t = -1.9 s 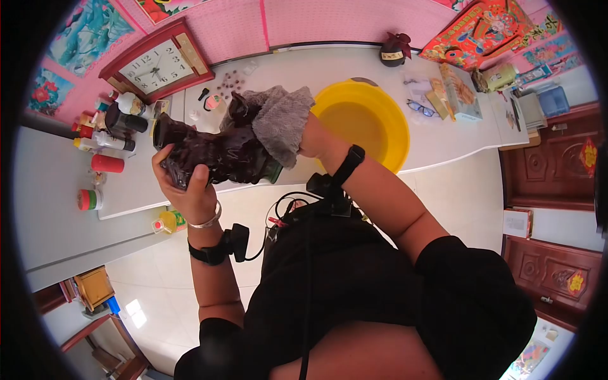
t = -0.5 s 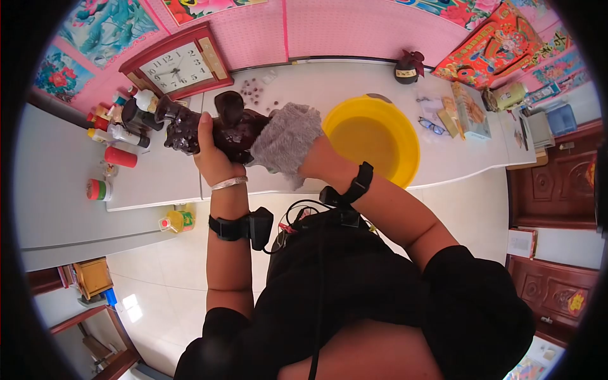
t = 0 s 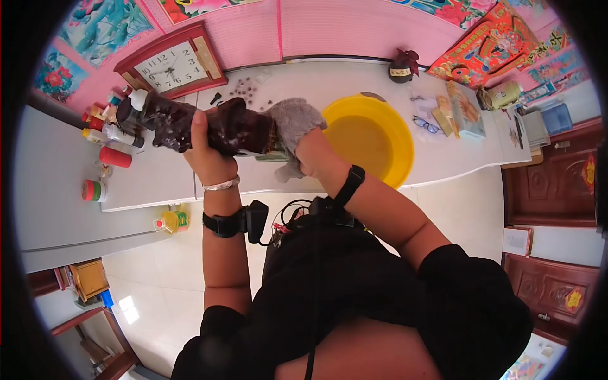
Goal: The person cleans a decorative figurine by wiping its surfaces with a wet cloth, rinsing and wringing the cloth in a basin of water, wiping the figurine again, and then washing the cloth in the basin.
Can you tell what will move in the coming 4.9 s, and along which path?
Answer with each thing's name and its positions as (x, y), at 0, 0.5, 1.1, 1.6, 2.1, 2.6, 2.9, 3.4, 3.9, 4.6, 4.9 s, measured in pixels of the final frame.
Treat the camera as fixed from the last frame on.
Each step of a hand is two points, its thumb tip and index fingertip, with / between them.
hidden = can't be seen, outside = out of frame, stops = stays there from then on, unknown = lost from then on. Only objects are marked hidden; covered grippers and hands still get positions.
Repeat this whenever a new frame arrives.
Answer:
dark brown figurine with green base: (217, 128) (231, 140) (230, 144) (232, 152) (247, 158) (228, 148) (243, 150) (251, 150) (241, 155) (231, 152) (239, 153)
gray cloth: (295, 128) (300, 116) (301, 107) (293, 119) (302, 112) (298, 118) (297, 125) (302, 122) (296, 128) (313, 135) (305, 130)
left hand: (198, 114)/(208, 110) (219, 130)/(215, 114) (211, 165)/(204, 109) (240, 163)/(213, 115) (275, 185)/(225, 134) (256, 147)/(207, 111) (278, 151)/(226, 113) (284, 156)/(238, 112) (279, 157)/(234, 115) (243, 151)/(215, 116) (257, 151)/(228, 117)
right hand: (282, 139)/(273, 117) (279, 116)/(273, 113) (298, 117)/(288, 98) (276, 114)/(271, 99) (283, 119)/(275, 102) (277, 116)/(269, 106) (270, 140)/(272, 130) (286, 131)/(286, 126) (283, 136)/(285, 131) (304, 151)/(299, 138) (281, 149)/(286, 137)

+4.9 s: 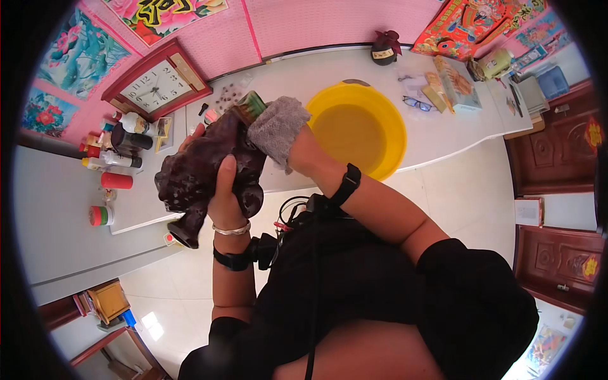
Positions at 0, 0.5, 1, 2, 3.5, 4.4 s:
dark brown figurine with green base: (214, 161) (208, 161) (217, 168) (240, 158) (253, 172) (260, 179)
gray cloth: (279, 128) (287, 122) (285, 110) (268, 125) (283, 95) (292, 111)
left hand: (228, 157)/(200, 129) (210, 166)/(186, 135) (239, 181)/(189, 143) (240, 158)/(204, 133) (267, 184)/(237, 139) (277, 196)/(250, 139)
right hand: (258, 150)/(262, 138) (273, 124)/(268, 106) (267, 101)/(262, 93) (244, 139)/(241, 118) (267, 114)/(261, 98) (276, 128)/(270, 99)

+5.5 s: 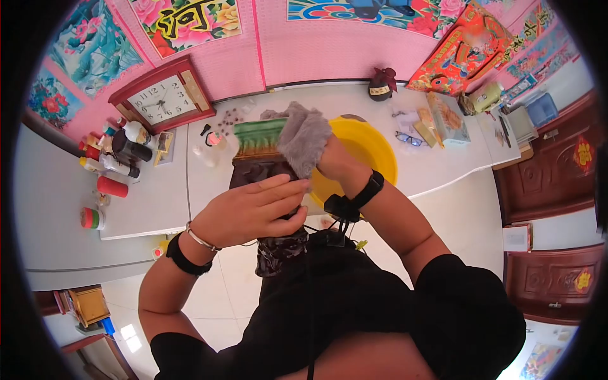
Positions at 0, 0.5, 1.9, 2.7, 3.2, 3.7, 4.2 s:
dark brown figurine with green base: (269, 185) (274, 188) (242, 192) (245, 147) (288, 120) (297, 109) (298, 106)
gray cloth: (303, 136) (305, 130) (316, 147) (336, 174) stops
left hand: (277, 214)/(298, 210) (285, 216)/(305, 214) (268, 199)/(252, 182) (264, 155)/(258, 127) (296, 133)/(288, 111) (257, 149)/(251, 141) (294, 162)/(292, 154)
right hand: (278, 148)/(273, 126) (287, 134)/(284, 123) (364, 119)/(342, 117) (316, 154)/(309, 116) (297, 125)/(290, 94) (299, 107)/(308, 85) (331, 136)/(338, 114)

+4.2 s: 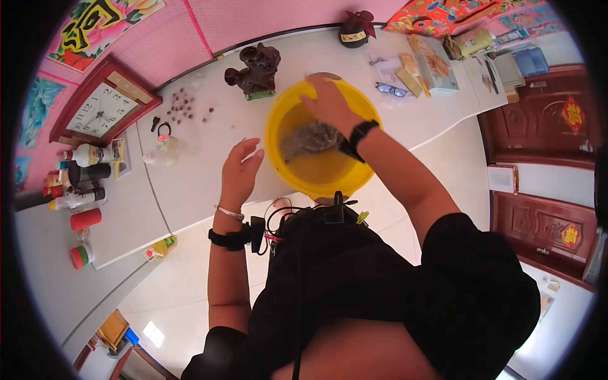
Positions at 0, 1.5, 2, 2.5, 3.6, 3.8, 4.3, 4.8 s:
gray cloth: (312, 141) (304, 145) (312, 121) (303, 124) (302, 136) (294, 140) (303, 145) (314, 131)
left hand: (261, 153)/(257, 141) (284, 133)/(298, 126) (312, 119)/(320, 111) (306, 125)/(311, 113) (286, 145)/(286, 143) (285, 143)/(285, 141) (291, 134)/(301, 130) (303, 129)/(309, 120)
right hand: (301, 104)/(306, 75) (319, 154)/(306, 127) (311, 115)/(310, 107) (312, 117)/(312, 108) (323, 120)/(320, 109) (321, 134)/(315, 119) (311, 141)/(301, 132) (323, 104)/(314, 107)

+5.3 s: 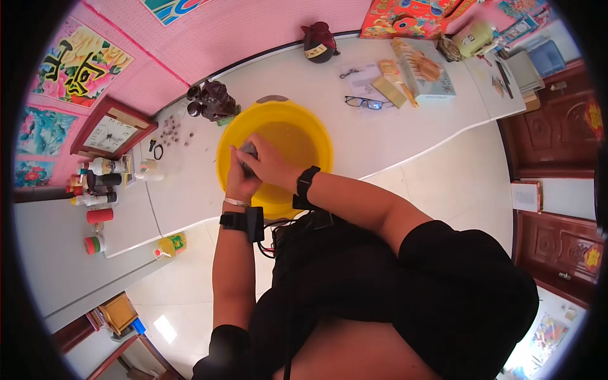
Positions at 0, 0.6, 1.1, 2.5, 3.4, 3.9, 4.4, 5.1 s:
gray cloth: (248, 157) (253, 160) (248, 167) (269, 167) (241, 154) (241, 142) (219, 112) (264, 79)
left hand: (232, 146)/(251, 142) (240, 154)/(233, 146) (267, 182)/(268, 167) (269, 168)/(262, 149) (257, 168)/(240, 153) (245, 156)/(242, 143) (186, 142)/(188, 131) (221, 125)/(224, 118)
right hand: (240, 152)/(248, 146) (246, 145)/(250, 143) (238, 169)/(236, 163) (273, 169)/(269, 163) (257, 160)/(247, 140) (247, 133)/(241, 118) (268, 59)/(275, 59) (241, 30)/(248, 20)

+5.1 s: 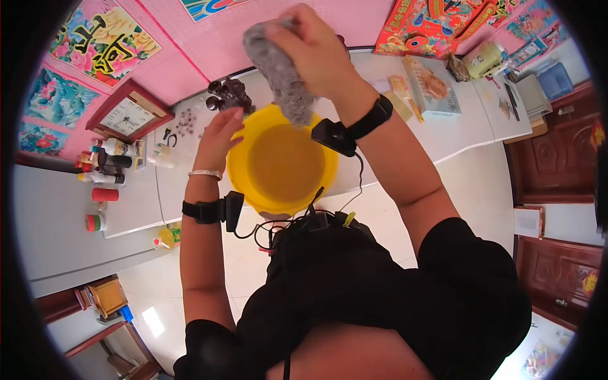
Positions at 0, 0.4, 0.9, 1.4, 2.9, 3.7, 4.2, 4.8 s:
dark brown figurine with green base: (231, 97) (231, 97) (231, 97) (231, 97) (129, 139) (116, 179) (115, 189) (95, 203)
gray cloth: (281, 74) (269, 113) (263, 93) (341, 115) (183, 156) (188, 174) (200, 153) (198, 173)
left hand: (238, 114)/(241, 111) (259, 95)/(260, 85) (327, 149)/(344, 111) (221, 103)/(197, 82) (126, 146)/(138, 105) (125, 171)/(131, 121) (123, 182)/(122, 130) (109, 212)/(105, 147)
right hand: (267, 31)/(273, 24) (247, 74)/(247, 63) (250, 97)/(238, 95) (328, 109)/(323, 86) (183, 123)/(189, 116) (161, 167)/(154, 147) (178, 175)/(167, 135) (179, 159)/(175, 143)

